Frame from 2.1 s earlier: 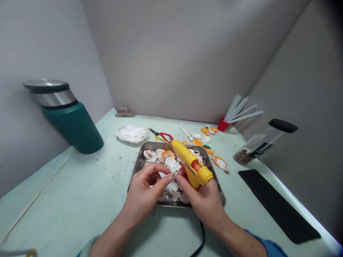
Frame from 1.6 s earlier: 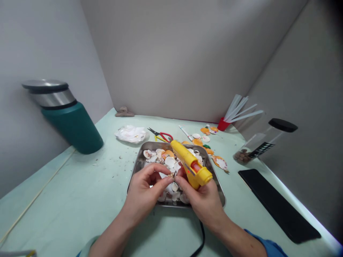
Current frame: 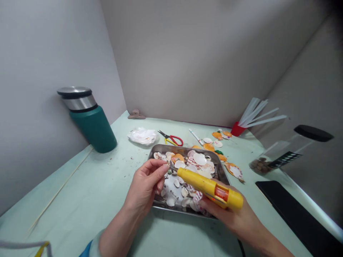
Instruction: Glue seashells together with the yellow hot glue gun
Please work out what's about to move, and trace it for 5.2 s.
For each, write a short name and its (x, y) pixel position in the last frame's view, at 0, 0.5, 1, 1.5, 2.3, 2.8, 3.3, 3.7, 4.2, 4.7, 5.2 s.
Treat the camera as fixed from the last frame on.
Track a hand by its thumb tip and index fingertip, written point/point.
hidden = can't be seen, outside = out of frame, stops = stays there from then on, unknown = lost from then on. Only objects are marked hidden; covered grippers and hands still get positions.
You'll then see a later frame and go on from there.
yellow hot glue gun: (210, 188) (212, 186) (217, 171) (211, 168) (217, 165) (218, 181) (218, 173) (218, 172) (213, 173) (210, 172) (210, 171)
small seashell cluster: (170, 166) (170, 165) (181, 177) (188, 184) (181, 175) (168, 163) (169, 166) (175, 170) (187, 186) stops
left hand: (169, 165)/(165, 167) (168, 164)/(164, 166) (180, 177)/(177, 176) (186, 185)/(186, 187) (179, 176)/(176, 176) (165, 160)/(165, 168) (168, 162)/(168, 165) (174, 170)/(174, 171) (187, 184)/(187, 184) (191, 191)/(186, 184) (192, 192)/(186, 185)
right hand: (199, 200)/(204, 202) (201, 199)/(197, 191) (200, 188)/(201, 186) (195, 180)/(196, 180) (199, 176)/(199, 175) (202, 196)/(202, 186) (202, 186)/(200, 180) (201, 185)/(200, 183) (195, 187)/(194, 186) (193, 186)/(195, 187) (193, 184)/(195, 182)

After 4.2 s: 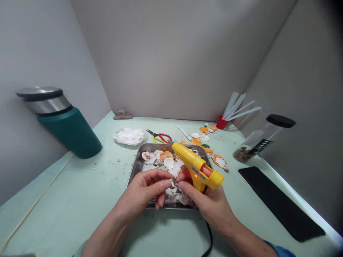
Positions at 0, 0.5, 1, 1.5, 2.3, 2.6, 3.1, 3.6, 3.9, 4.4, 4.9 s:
yellow hot glue gun: (197, 166) (194, 166) (194, 165) (197, 165) (207, 160) (207, 162) (204, 160) (204, 160) (203, 163) (203, 165) (200, 165)
small seashell cluster: (173, 183) (175, 183) (175, 183) (175, 181) (154, 167) (155, 166) (157, 165) (158, 163) (154, 164) (157, 166) hidden
left hand: (172, 180)/(174, 181) (177, 186)/(173, 180) (178, 187)/(172, 181) (175, 184)/(170, 180) (149, 172)/(153, 168) (145, 166)/(147, 169) (149, 171)/(153, 174) (158, 166)/(157, 162) (155, 163)/(151, 163) (156, 164)/(153, 165) (147, 167)/(151, 168)
right hand: (180, 182)/(180, 181) (179, 182)/(181, 182) (178, 180)/(181, 178) (181, 179)/(181, 177) (191, 171)/(192, 167) (191, 172)/(192, 168) (192, 172)/(191, 168) (191, 172)/(190, 167) (190, 176)/(189, 170) (189, 178)/(188, 172) (189, 177)/(188, 173)

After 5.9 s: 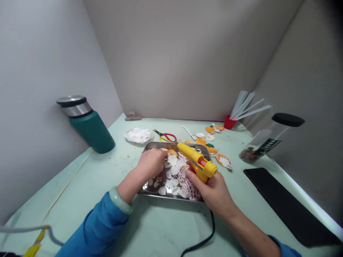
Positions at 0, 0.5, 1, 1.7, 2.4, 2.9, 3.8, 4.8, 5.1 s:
yellow hot glue gun: (197, 161) (197, 161) (199, 156) (191, 151) (186, 157) (202, 157) (199, 156) (190, 173) (187, 176)
small seashell cluster: hidden hidden (174, 166) (168, 163) (171, 163) (175, 166) (169, 168) (157, 156) (157, 158)
left hand: (163, 159)/(165, 160) (165, 164)/(169, 163) (176, 170)/(173, 164) (169, 165)/(168, 161) (173, 163)/(170, 161) (173, 168)/(174, 162) (168, 167)/(168, 164) (155, 158)/(156, 154) (156, 158)/(157, 156)
right hand: (187, 172)/(188, 167) (187, 171)/(187, 168) (186, 167)/(187, 165) (176, 165)/(178, 161) (175, 169)/(179, 162) (182, 169)/(186, 163) (184, 166)/(186, 161) (180, 181)/(182, 180) (178, 182)/(179, 179)

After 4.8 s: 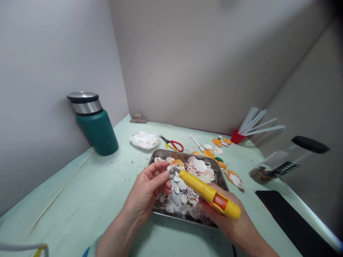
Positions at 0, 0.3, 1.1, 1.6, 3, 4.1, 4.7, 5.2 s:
yellow hot glue gun: (208, 193) (207, 197) (206, 200) (207, 197) (205, 208) (205, 204) (208, 202) (209, 198)
right hand: (197, 202)/(198, 199) (196, 203)/(196, 199) (196, 207)/(195, 200) (197, 203)/(197, 199) (202, 213)/(199, 205) (203, 206)/(198, 199) (197, 203)/(194, 197) (197, 204)/(195, 198)

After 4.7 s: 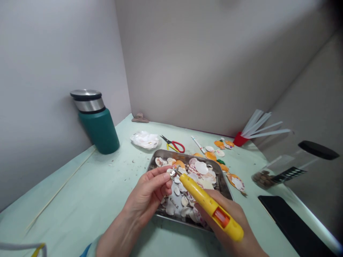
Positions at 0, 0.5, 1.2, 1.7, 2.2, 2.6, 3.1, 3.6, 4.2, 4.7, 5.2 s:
yellow hot glue gun: (210, 206) (210, 202) (208, 207) (208, 207) (208, 209) (207, 210) stops
right hand: (198, 206)/(195, 200) (198, 207)/(196, 201) (199, 208)/(196, 205) (200, 208)/(196, 204) (199, 210)/(197, 205) (200, 212)/(197, 206) (202, 212)/(198, 203) (202, 216)/(199, 206) (202, 213)/(197, 204) (201, 214)/(196, 206) (200, 214)/(197, 207)

